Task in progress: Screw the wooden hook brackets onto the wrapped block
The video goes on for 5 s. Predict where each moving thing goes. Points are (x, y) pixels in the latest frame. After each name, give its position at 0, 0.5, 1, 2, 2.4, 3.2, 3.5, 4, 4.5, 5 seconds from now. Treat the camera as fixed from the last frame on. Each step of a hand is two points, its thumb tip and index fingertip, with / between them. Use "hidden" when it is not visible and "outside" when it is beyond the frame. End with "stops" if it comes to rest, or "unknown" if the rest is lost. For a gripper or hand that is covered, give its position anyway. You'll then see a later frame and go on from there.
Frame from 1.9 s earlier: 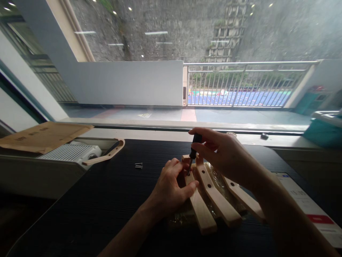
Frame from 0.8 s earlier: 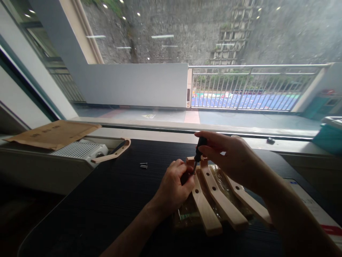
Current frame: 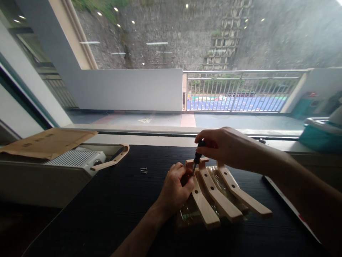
left hand: (191, 177)/(194, 179) (192, 177)/(192, 180) (191, 177)/(192, 180) (191, 178)/(192, 180) (191, 178)/(193, 179) (192, 177)/(193, 179) (191, 177)/(193, 178) (190, 177)/(193, 179) (190, 180)/(193, 180) (189, 191)/(197, 180)
right hand: (199, 152)/(196, 149) (190, 150)/(195, 154) (189, 155)/(195, 158) (192, 155)/(196, 159) (193, 155)/(193, 155) (195, 153)/(195, 157) (192, 151)/(196, 154) (191, 149)/(192, 154) (194, 152)/(196, 158) (194, 152)/(196, 157)

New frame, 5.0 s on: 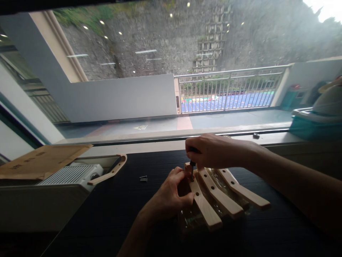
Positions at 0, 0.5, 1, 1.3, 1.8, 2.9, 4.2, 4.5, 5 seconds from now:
left hand: (191, 194)/(197, 182) (193, 194)/(197, 180) (194, 194)/(197, 182) (194, 194)/(196, 182) (194, 195)/(196, 181) (194, 194)/(196, 181) (193, 181)/(192, 181) stops
right hand: (191, 154)/(193, 159) (189, 155)/(193, 160) (191, 158)/(195, 159) (195, 159)/(195, 163) (194, 160)/(193, 160) (194, 161)/(196, 161) (192, 159)/(194, 161) (191, 155)/(196, 161) (192, 156)/(197, 162)

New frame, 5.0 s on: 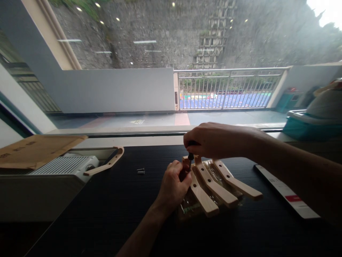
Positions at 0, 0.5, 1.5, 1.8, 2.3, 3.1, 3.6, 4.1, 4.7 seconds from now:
left hand: (190, 173)/(190, 174) (189, 172)/(190, 173) (189, 173)/(190, 174) (189, 173)/(189, 174) (189, 173)/(189, 175) (188, 187)/(194, 173) (189, 181)/(194, 175) (188, 173)/(191, 174) (189, 174)/(191, 174)

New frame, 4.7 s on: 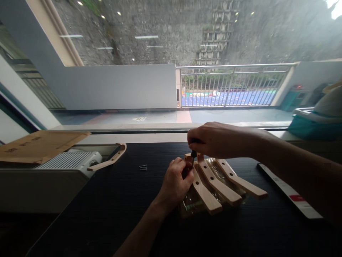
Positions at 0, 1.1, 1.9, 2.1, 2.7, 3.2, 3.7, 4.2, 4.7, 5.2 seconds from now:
right hand: (193, 146)/(197, 150) (199, 149)/(199, 154) (194, 146)/(201, 154) (191, 145)/(197, 151) (198, 153)/(197, 154) (195, 148)/(196, 151) (195, 149)/(197, 152) (192, 149)/(195, 151) (192, 145)/(195, 151) (195, 143)/(199, 151)

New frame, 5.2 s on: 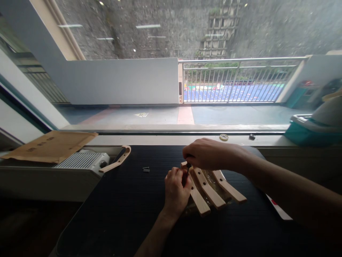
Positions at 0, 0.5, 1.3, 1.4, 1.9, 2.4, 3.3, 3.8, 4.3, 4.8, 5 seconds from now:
left hand: (186, 176)/(188, 176) (194, 179)/(188, 175) (188, 177)/(188, 177) stops

